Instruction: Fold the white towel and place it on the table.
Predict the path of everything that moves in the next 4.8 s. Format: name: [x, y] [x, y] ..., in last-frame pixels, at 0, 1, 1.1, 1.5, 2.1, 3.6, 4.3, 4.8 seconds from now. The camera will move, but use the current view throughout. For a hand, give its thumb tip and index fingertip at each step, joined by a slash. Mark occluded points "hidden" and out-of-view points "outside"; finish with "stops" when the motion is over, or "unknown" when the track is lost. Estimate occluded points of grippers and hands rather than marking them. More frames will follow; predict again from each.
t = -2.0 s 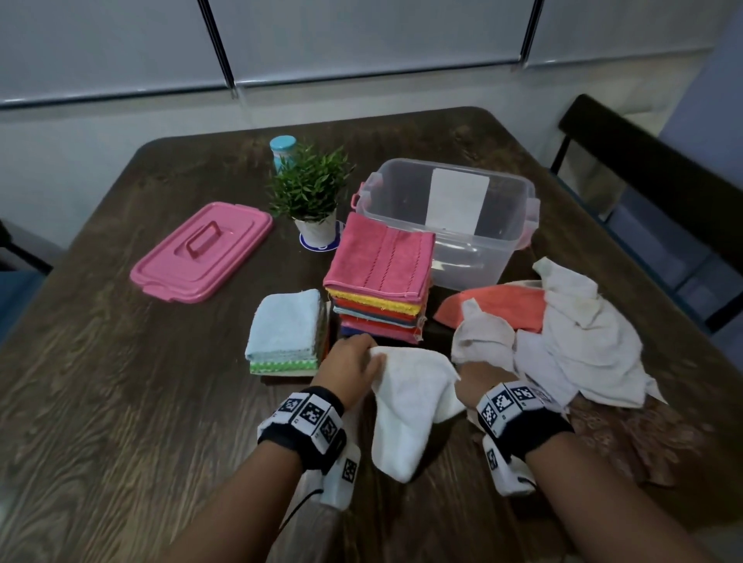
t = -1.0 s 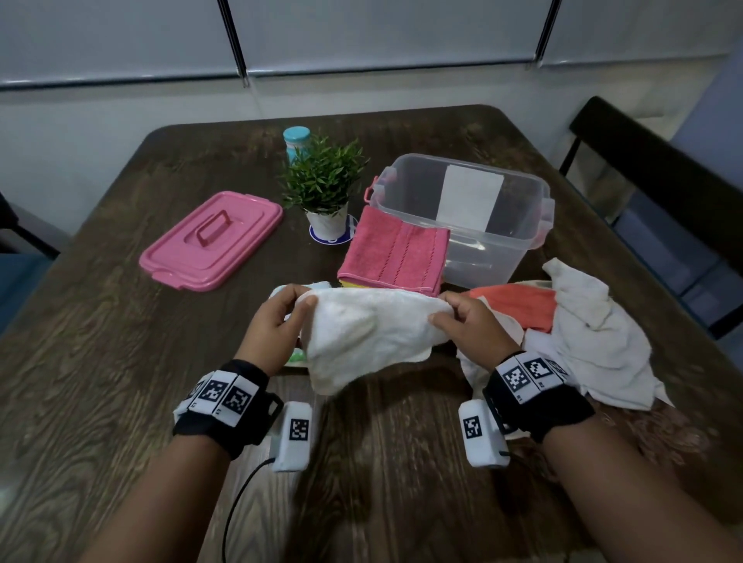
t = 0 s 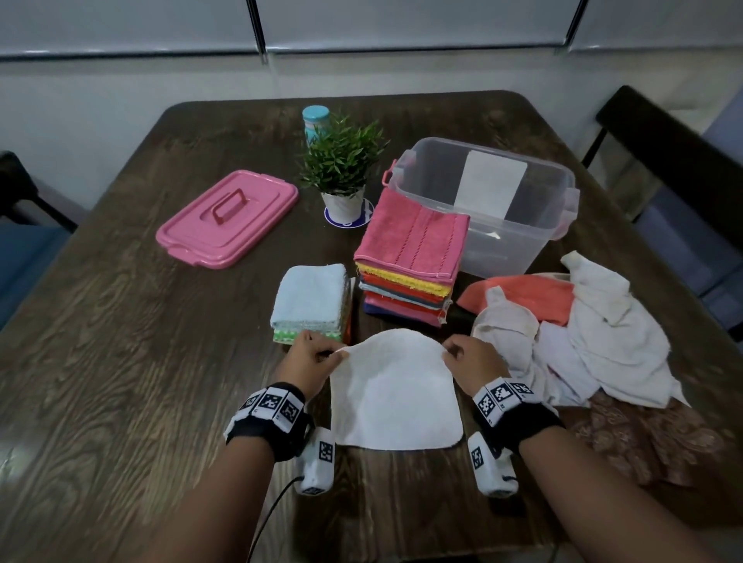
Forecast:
small white square washcloth: [395, 391] [394, 387] [396, 389] [396, 390] [399, 393] [400, 391] [387, 396] [413, 380]
left hand: [343, 352]/[344, 354] [332, 370]/[332, 350] [337, 383]/[331, 356] [338, 399]/[324, 365] [341, 405]/[344, 365] [396, 414]/[373, 368] [348, 381]/[331, 386] [366, 362]/[380, 367]
right hand: [446, 350]/[443, 354] [444, 356]/[450, 357] [446, 363]/[453, 363] [449, 382]/[454, 373] [454, 391]/[454, 382] [404, 419]/[427, 394] [420, 417]/[417, 376] [373, 410]/[376, 365]

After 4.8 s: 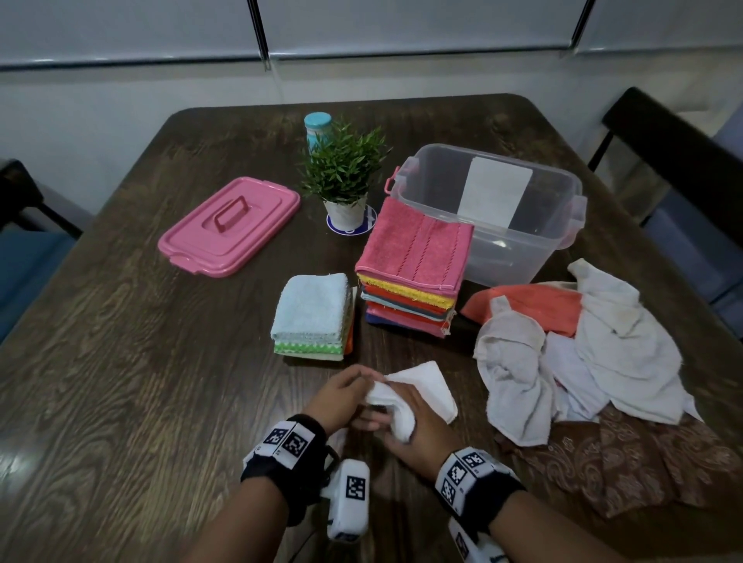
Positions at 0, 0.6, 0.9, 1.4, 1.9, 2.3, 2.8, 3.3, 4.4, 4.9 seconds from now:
small white square washcloth: [416, 395] [420, 394] [428, 393] [425, 391] [425, 391] [420, 387] [403, 388] [326, 306] [308, 307] [308, 307]
long white towel: [513, 369] [513, 369] [513, 369] [513, 369] [513, 369] [513, 369] [513, 369] [513, 369] [509, 352] [503, 373]
left hand: [367, 377]/[381, 381] [384, 448]/[407, 408] [412, 419]/[407, 416] [402, 391]/[395, 389] [401, 376]/[390, 387] [402, 378]/[390, 386] [404, 366]/[407, 404] [309, 293]/[312, 303] [390, 331]/[377, 321] [458, 360]/[454, 349]
right hand: [375, 426]/[378, 379] [422, 429]/[405, 421] [434, 400]/[436, 394] [439, 379]/[453, 388] [442, 382]/[458, 363] [401, 438]/[418, 389] [396, 399]/[400, 364] [400, 392]/[405, 351] [487, 347]/[493, 331] [497, 355]/[502, 342]

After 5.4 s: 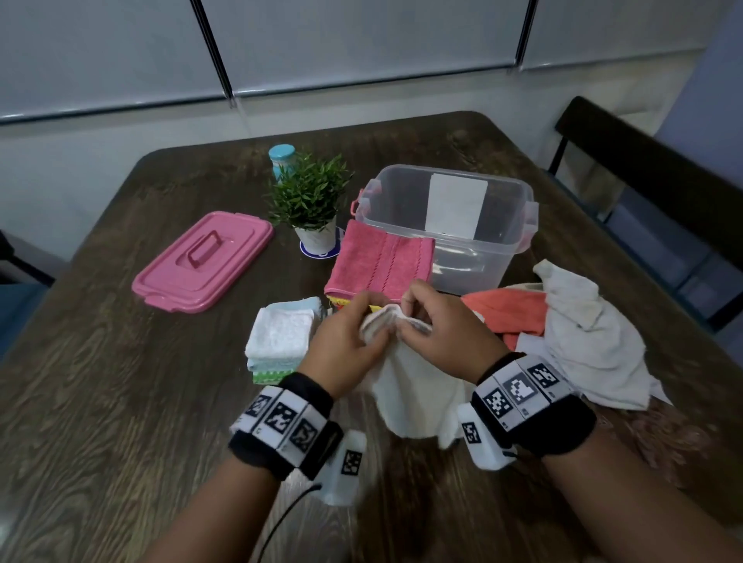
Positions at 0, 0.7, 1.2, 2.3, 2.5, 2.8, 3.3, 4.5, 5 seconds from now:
long white towel: [412, 383] [321, 357] [341, 362] [315, 344] [325, 380] [343, 434] [341, 445] [335, 428] [332, 431]
left hand: [392, 325]/[391, 310] [335, 287]/[321, 268] [358, 283]/[342, 261] [125, 270]/[141, 278] [185, 353]/[195, 369] [243, 456]/[227, 496] [208, 459]/[200, 472] [202, 432]/[194, 444] [180, 459]/[175, 471]
right hand: [396, 325]/[407, 318] [378, 240]/[386, 263] [357, 224]/[364, 236] [502, 286]/[491, 298] [466, 336]/[461, 346] [460, 426]/[472, 437] [434, 411]/[448, 397] [449, 395]/[466, 394] [464, 397]/[469, 401]

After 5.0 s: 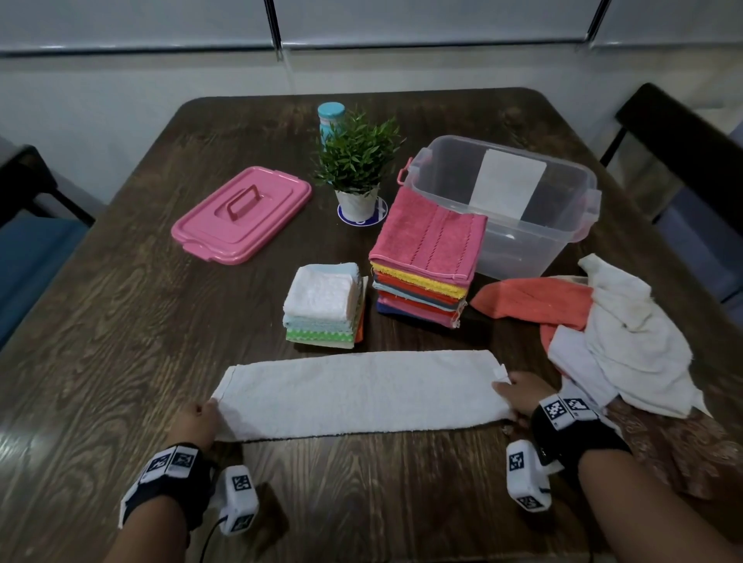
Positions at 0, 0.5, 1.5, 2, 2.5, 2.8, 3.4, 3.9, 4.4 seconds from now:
long white towel: [362, 395] [363, 399] [370, 417] [373, 413] [372, 410] [371, 410] [365, 413] [369, 397] [374, 399]
left hand: [212, 401]/[206, 412] [210, 403]/[211, 411] [240, 391]/[225, 393] [241, 379]/[235, 383] [250, 377]/[231, 359] [364, 419]/[346, 377] [318, 419]/[281, 379] [297, 400]/[274, 367] [253, 394]/[220, 383]
right hand: [493, 381]/[497, 386] [499, 393]/[505, 405] [492, 381]/[503, 383] [499, 368]/[502, 372] [483, 369]/[495, 343] [405, 406]/[417, 367] [438, 421]/[466, 396] [446, 407]/[468, 362] [454, 415]/[479, 366]

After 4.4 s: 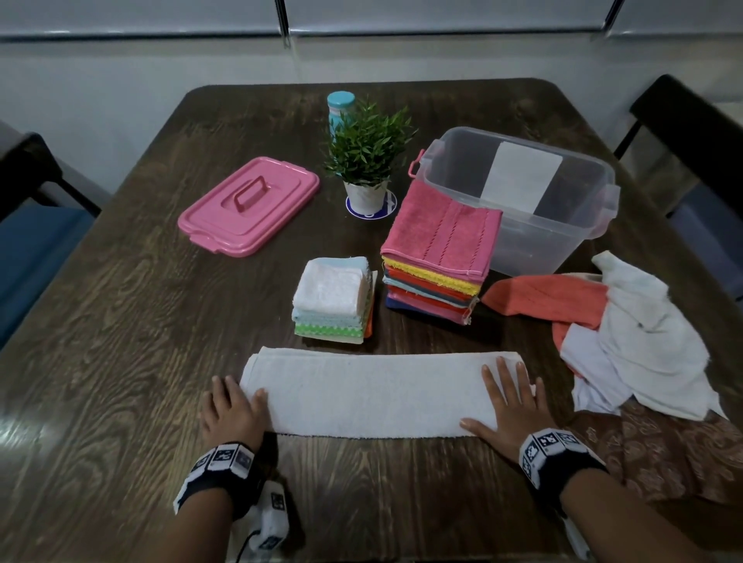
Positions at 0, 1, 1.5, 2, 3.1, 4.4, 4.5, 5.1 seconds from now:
long white towel: [383, 395] [378, 395] [430, 391] [445, 396] [455, 393] [428, 399] [421, 402] [406, 402]
left hand: [261, 388]/[228, 376] [271, 371]/[252, 343] [401, 398]/[426, 392] [402, 408]/[389, 360] [411, 406]/[409, 365] [400, 435]/[384, 361] [391, 440]/[371, 364] [357, 403]/[338, 393]
right hand: [466, 413]/[490, 363] [414, 377]/[423, 344] [411, 367]/[409, 377] [487, 375]/[496, 370] [517, 376]/[524, 365] [447, 415]/[479, 383] [438, 422]/[466, 376] [441, 410]/[453, 370]

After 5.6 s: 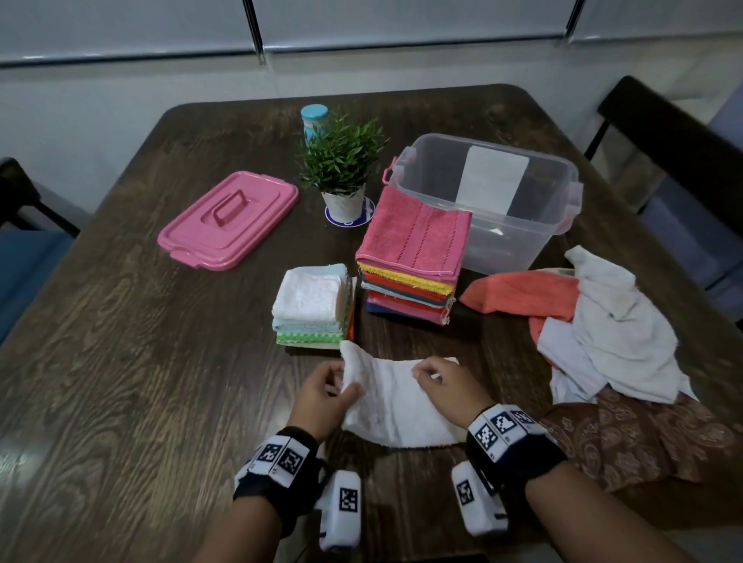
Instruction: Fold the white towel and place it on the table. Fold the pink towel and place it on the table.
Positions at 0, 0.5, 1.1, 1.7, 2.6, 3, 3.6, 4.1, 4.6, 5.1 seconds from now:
long white towel: [397, 400] [419, 397] [437, 398] [428, 396] [428, 406] [400, 375] [303, 267] [312, 281] stops
left hand: [358, 386]/[352, 370] [396, 384]/[411, 378] [424, 424]/[417, 370] [438, 422]/[418, 364] [407, 398]/[391, 394] [383, 365]/[366, 366] [274, 262]/[269, 249] [290, 290]/[288, 266] [295, 298]/[291, 276] [408, 349]/[418, 349]
right hand: [414, 369]/[412, 374] [406, 366]/[408, 374] [456, 379]/[461, 374] [423, 393]/[436, 363] [438, 386]/[462, 379] [412, 354]/[425, 349] [319, 281]/[331, 239] [308, 304]/[323, 275] [316, 307]/[331, 273] [477, 297]/[479, 304]

